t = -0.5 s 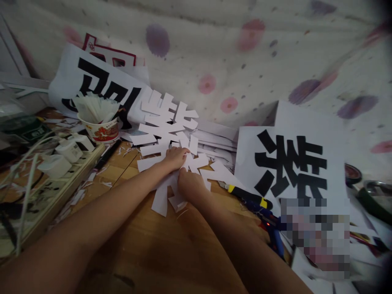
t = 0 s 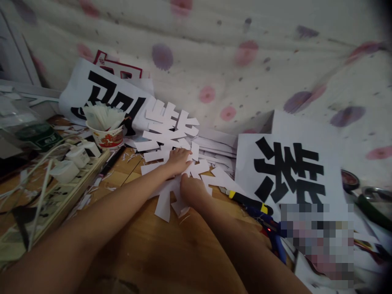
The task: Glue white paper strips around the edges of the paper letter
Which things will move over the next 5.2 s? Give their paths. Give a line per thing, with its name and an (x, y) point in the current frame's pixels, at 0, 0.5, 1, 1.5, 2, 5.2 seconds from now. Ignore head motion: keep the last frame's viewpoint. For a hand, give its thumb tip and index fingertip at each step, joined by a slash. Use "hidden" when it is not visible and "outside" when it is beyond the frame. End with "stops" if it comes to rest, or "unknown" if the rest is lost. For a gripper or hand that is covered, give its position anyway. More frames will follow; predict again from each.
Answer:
white paper letter with curved edge strip: (179, 171) (180, 172) (180, 170) (181, 172) (182, 170) (197, 156)
left hand: (191, 160)/(192, 154) (192, 160)/(193, 156) (192, 160)/(190, 157) (193, 161)/(190, 159) (166, 151)/(166, 151) unknown

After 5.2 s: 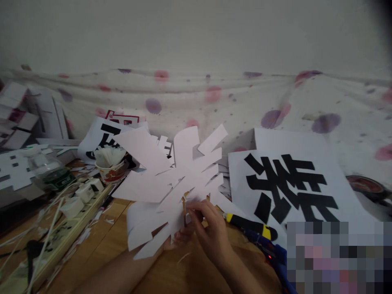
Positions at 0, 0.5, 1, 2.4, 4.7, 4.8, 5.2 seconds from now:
white paper letter with curved edge strip: (175, 181) (177, 176) (179, 171) (173, 164) (176, 172) (171, 170) (159, 183)
right hand: (193, 212)/(187, 211) (179, 217)/(173, 212) (186, 209)/(168, 204) (193, 200)/(178, 200) (193, 210)/(194, 186) (191, 215)/(190, 187) (174, 231)/(177, 197)

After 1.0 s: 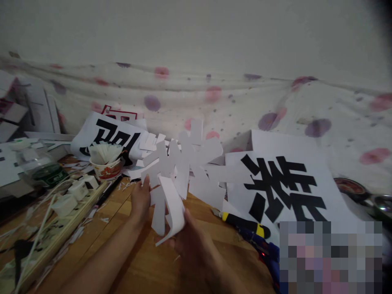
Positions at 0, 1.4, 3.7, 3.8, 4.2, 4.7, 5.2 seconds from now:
white paper letter with curved edge strip: (178, 170) (172, 163) (175, 171) (171, 168) (157, 181) (151, 190) (139, 211)
right hand: (185, 208)/(166, 202) (191, 199)/(176, 199) (191, 209)/(193, 185) (190, 214)/(189, 185) (172, 229)/(176, 196) (187, 224)/(177, 205) (184, 213)/(181, 205)

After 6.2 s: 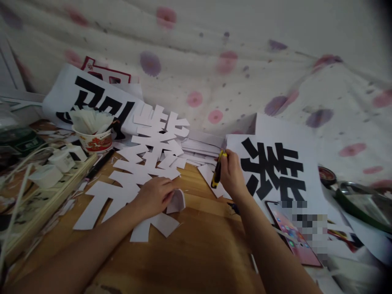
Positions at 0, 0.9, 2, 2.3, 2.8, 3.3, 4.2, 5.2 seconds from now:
yellow and black utility knife: (219, 168) (201, 208) (204, 209) (205, 210) (205, 203) (200, 207) (208, 208) (202, 208)
right hand: (222, 156)/(218, 152) (188, 210)/(184, 211) (199, 215)/(194, 209) (206, 217)/(201, 217) (198, 210)/(192, 203) (196, 213)/(189, 187) (198, 204)/(188, 196) (187, 211)/(194, 214)

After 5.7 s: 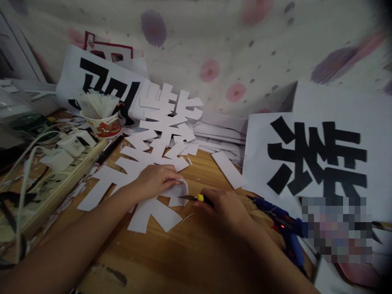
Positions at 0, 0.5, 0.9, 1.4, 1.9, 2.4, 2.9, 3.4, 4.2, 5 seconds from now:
yellow and black utility knife: (211, 201) (211, 202) (212, 202) (211, 207) (212, 204) (211, 205) (208, 206) (213, 206) (212, 207) (207, 208)

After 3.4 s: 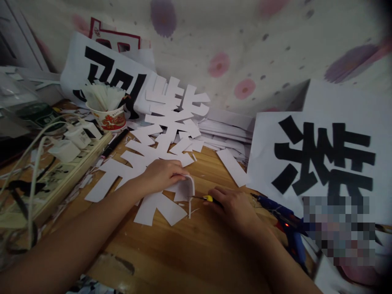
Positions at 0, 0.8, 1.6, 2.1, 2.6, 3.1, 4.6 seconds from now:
yellow and black utility knife: (219, 203) (217, 203) (212, 204) (211, 205) (217, 207) (220, 204) (213, 201)

